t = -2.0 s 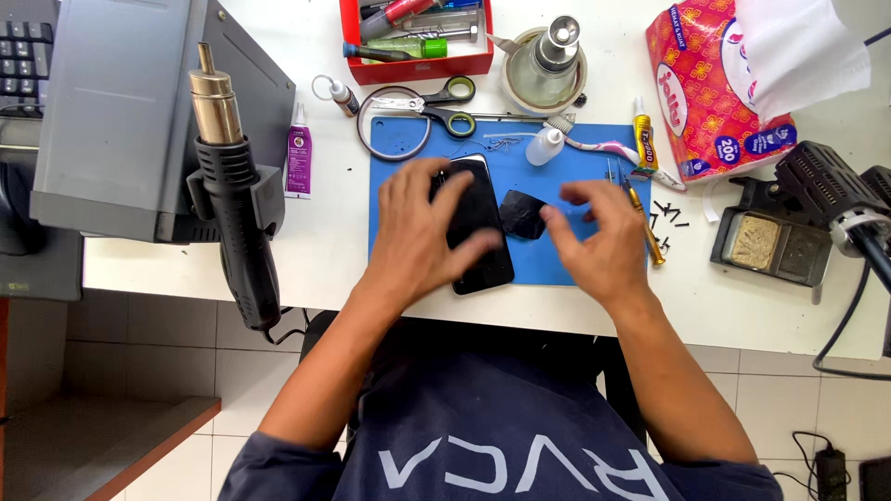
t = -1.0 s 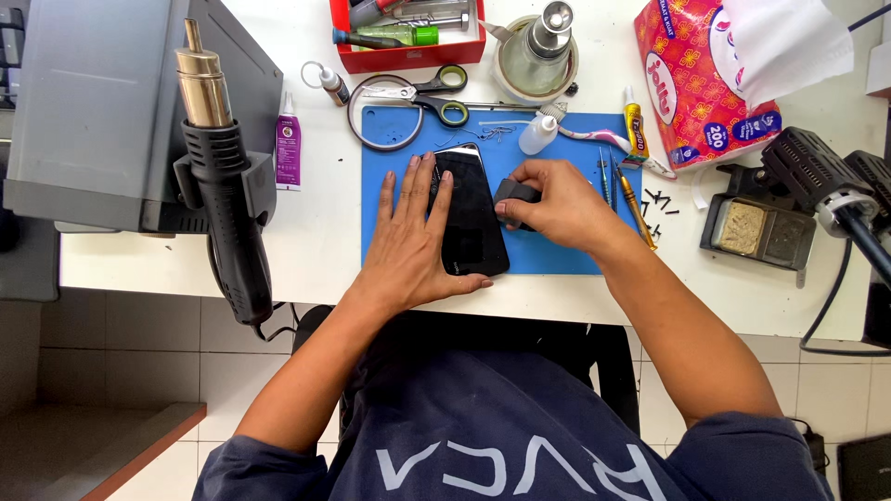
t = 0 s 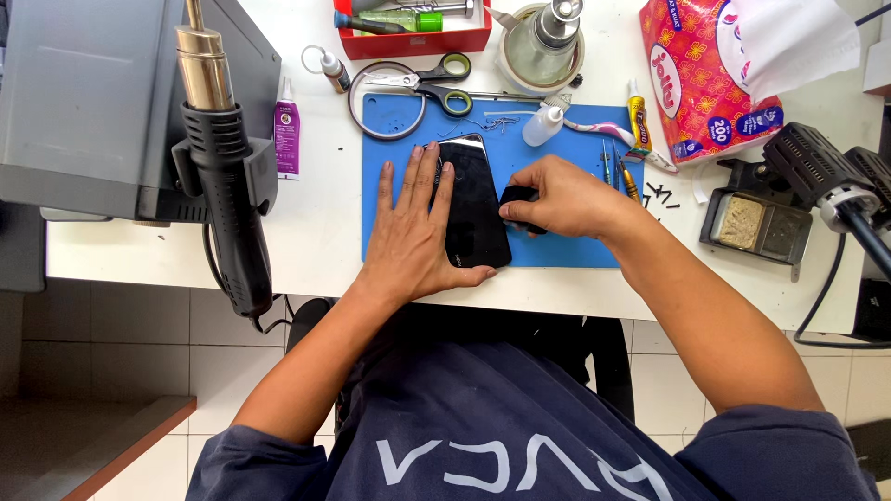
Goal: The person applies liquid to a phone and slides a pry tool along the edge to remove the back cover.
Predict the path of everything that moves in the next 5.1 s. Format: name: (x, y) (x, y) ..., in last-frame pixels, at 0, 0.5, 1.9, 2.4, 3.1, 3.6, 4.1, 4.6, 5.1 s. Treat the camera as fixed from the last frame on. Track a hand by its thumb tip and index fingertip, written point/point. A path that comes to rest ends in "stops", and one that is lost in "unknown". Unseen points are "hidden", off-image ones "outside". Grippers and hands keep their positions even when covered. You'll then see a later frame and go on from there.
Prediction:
black smartphone: (471, 203) (469, 206) (471, 206) (470, 205) (449, 200) stops
flat black pry card: (521, 205) (523, 217) (524, 229) (528, 239) (529, 208) (524, 200) (526, 203) (528, 195) (528, 177)
left hand: (497, 272)/(453, 163) (496, 273)/(453, 163) (492, 276)/(452, 165) (495, 274)/(451, 165) (502, 255)/(418, 172) (500, 273)/(486, 182) (492, 264)/(476, 175) (496, 265)/(467, 173) (513, 260)/(465, 164)
right hand: (510, 212)/(506, 213) (509, 218)/(504, 223) (507, 234)/(508, 238) (513, 241)/(510, 243) (516, 209)/(520, 188) (513, 212)/(508, 205) (511, 223)/(509, 220) (510, 213)/(513, 203) (531, 157)/(564, 133)

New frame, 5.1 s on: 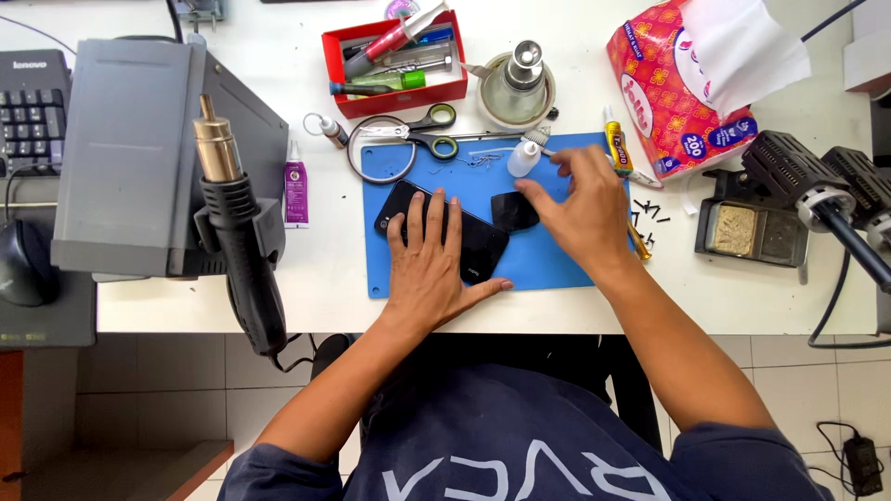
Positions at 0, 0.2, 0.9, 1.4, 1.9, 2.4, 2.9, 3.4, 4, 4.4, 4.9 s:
flat black pry card: (514, 210) (514, 210) (514, 210) (514, 210) (514, 210) (514, 210) (514, 210) (518, 210) (523, 218) (527, 226) (525, 226)
small translucent dropper bottle: (523, 157) (532, 158) (544, 244) (544, 242) (543, 243) (542, 169) (508, 163) stops
left hand: (509, 286)/(456, 200) (506, 291)/(458, 200) (499, 297)/(474, 209) stops
right hand: (516, 188)/(545, 164) (520, 172)/(541, 144) (528, 253)/(536, 233) (528, 251)/(534, 231) (525, 250)/(534, 231) (533, 181)/(546, 154) (517, 196)/(539, 170) (503, 225)/(500, 210) (512, 230)/(506, 228) (509, 239)/(511, 238) (508, 234)/(506, 232)

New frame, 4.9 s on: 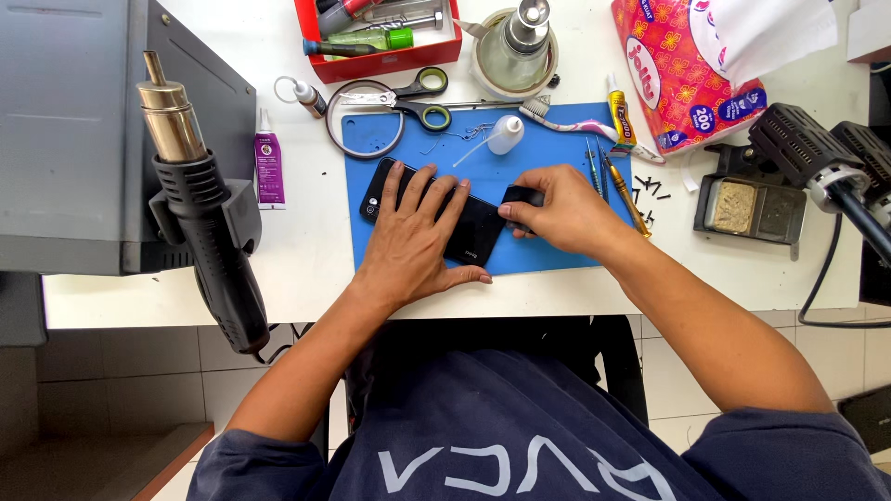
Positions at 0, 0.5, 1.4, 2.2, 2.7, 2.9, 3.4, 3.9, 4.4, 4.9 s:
flat black pry card: (522, 202) (506, 190) (520, 208) (519, 215) (518, 219) (531, 192) (528, 185) (530, 197) (529, 215) (525, 190)
left hand: (492, 281)/(467, 184) (491, 279)/(463, 181) (471, 267)/(459, 185) (470, 264)/(457, 184) (472, 263)/(459, 186) (484, 249)/(461, 182) (493, 240)/(458, 178) (491, 240)/(457, 178) (489, 257)/(464, 188) (487, 261)/(469, 194)
right hand: (504, 210)/(502, 208) (496, 198)/(486, 191) (510, 210)/(505, 214) (507, 219)/(506, 224) (508, 223)/(508, 227) (511, 194)/(511, 199) (512, 193)/(514, 198) (511, 204)/(510, 212) (514, 211)/(509, 212) (505, 182)/(500, 185)

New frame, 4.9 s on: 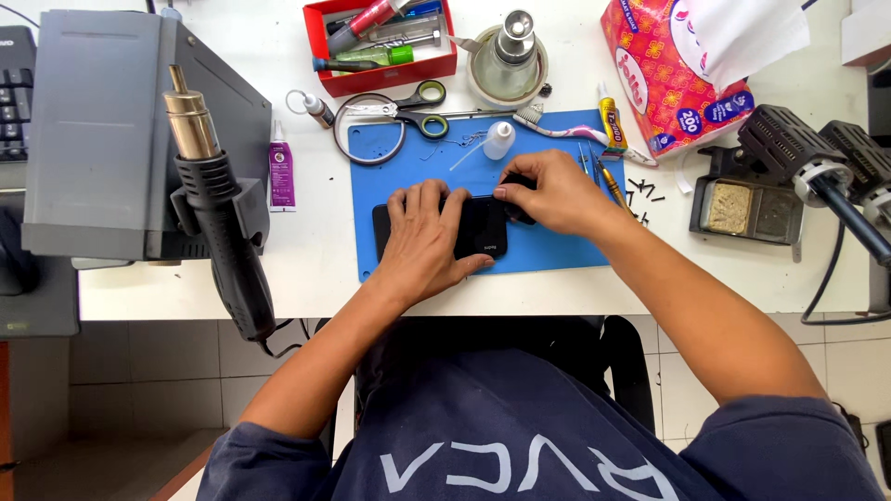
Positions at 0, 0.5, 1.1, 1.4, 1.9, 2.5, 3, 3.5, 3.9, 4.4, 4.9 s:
flat black pry card: (519, 193) (517, 189) (517, 187) (521, 205) (524, 214) (518, 196) (516, 197) (518, 205) (516, 205) (517, 191) (517, 191)
small translucent dropper bottle: (498, 141) (498, 141) (498, 141) (498, 141) (498, 141) (498, 141) (498, 141) (498, 141) (498, 141) (498, 141) (549, 197)
left hand: (483, 261)/(465, 197) (484, 265)/(465, 201) (483, 265)/(466, 204) (483, 259)/(458, 200) (482, 257)/(458, 199) (481, 244)/(449, 176) (480, 242)/(455, 177) (484, 241)/(452, 167) (483, 241)/(451, 166) (489, 232)/(441, 172) (485, 239)/(444, 174)
right hand: (499, 186)/(495, 189) (493, 192)/(491, 191) (499, 189)/(493, 186) (508, 212)/(506, 207) (511, 219)/(508, 218) (502, 212)/(500, 213) (505, 216)/(506, 220) (506, 224)/(506, 227) (499, 227)/(502, 231) (502, 160)/(524, 118) (537, 212)/(534, 170)

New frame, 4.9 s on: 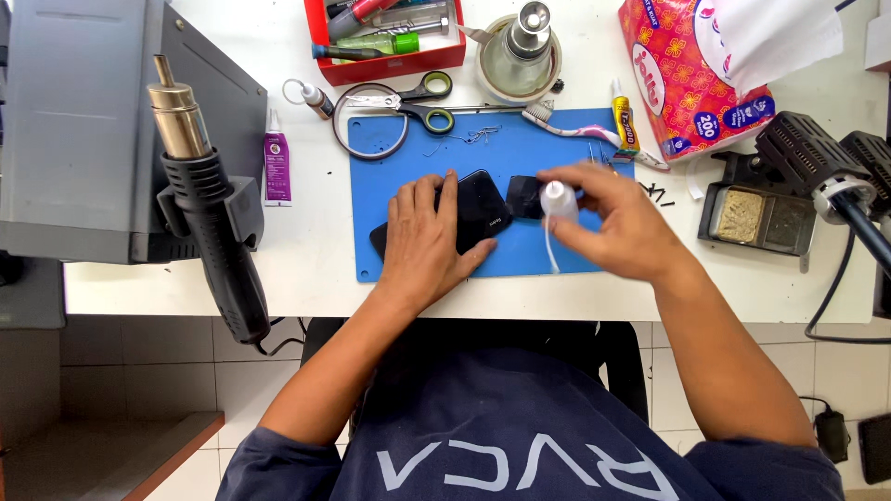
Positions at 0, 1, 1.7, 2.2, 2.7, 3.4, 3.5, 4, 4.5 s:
flat black pry card: (525, 196) (525, 196) (525, 196) (525, 196) (529, 203) (532, 216) (531, 214) (519, 216) (520, 207)
small translucent dropper bottle: (560, 205) (547, 231) (562, 179) (516, 141) stops
left hand: (490, 243)/(450, 174) (484, 241)/(452, 176) (485, 241)/(453, 176) (485, 245)/(454, 181) (482, 242)/(453, 182) (483, 248)/(465, 187) (483, 247)/(466, 186) (477, 225)/(443, 171) (471, 237)/(425, 172)
right hand: (546, 219)/(545, 176) (523, 237)/(539, 218) (549, 201)/(555, 172) (517, 167)/(551, 109) (510, 216)/(511, 201) (515, 229)/(516, 228) (512, 231)/(515, 232) (491, 211)/(499, 220) (498, 209)/(499, 211)

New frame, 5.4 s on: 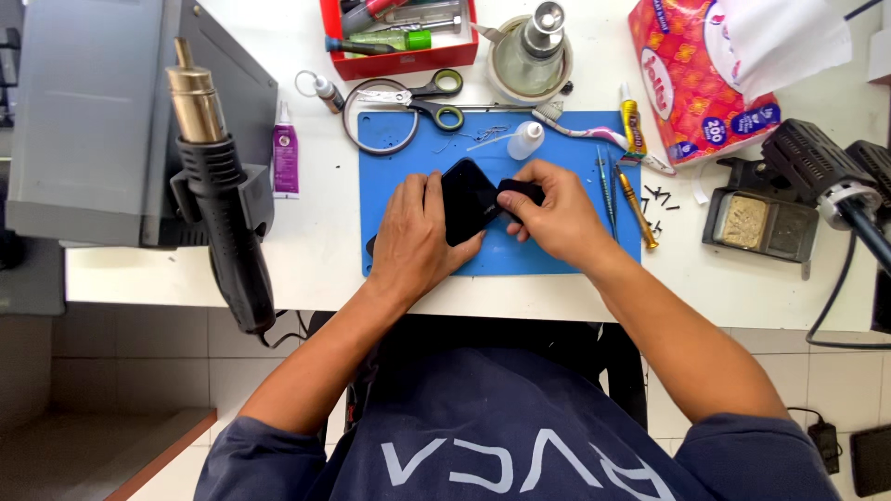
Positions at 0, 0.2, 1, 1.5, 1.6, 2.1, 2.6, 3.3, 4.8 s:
black smartphone: (441, 217) (438, 204) (440, 197) (450, 186) (455, 186) (451, 184) (454, 185) (459, 186) (453, 177)
flat black pry card: (521, 195) (520, 184) (504, 200) (527, 184) (542, 164) (541, 162) (541, 172) (544, 169) (517, 179)
left hand: (481, 231)/(438, 176) (474, 217)/(428, 162) (472, 213)/(420, 158) (477, 221)/(424, 150) (477, 217)/(426, 149) (477, 215)/(418, 146) (478, 216)/(420, 149) (481, 216)/(425, 149) (476, 211)/(420, 140)
right hand: (500, 203)/(500, 199) (501, 179)/(504, 184) (481, 191)/(489, 201) (503, 179)/(506, 182) (525, 156)/(524, 162) (522, 155)/(525, 162) (518, 161)/(525, 166) (525, 160)/(530, 165) (498, 178)/(501, 184)

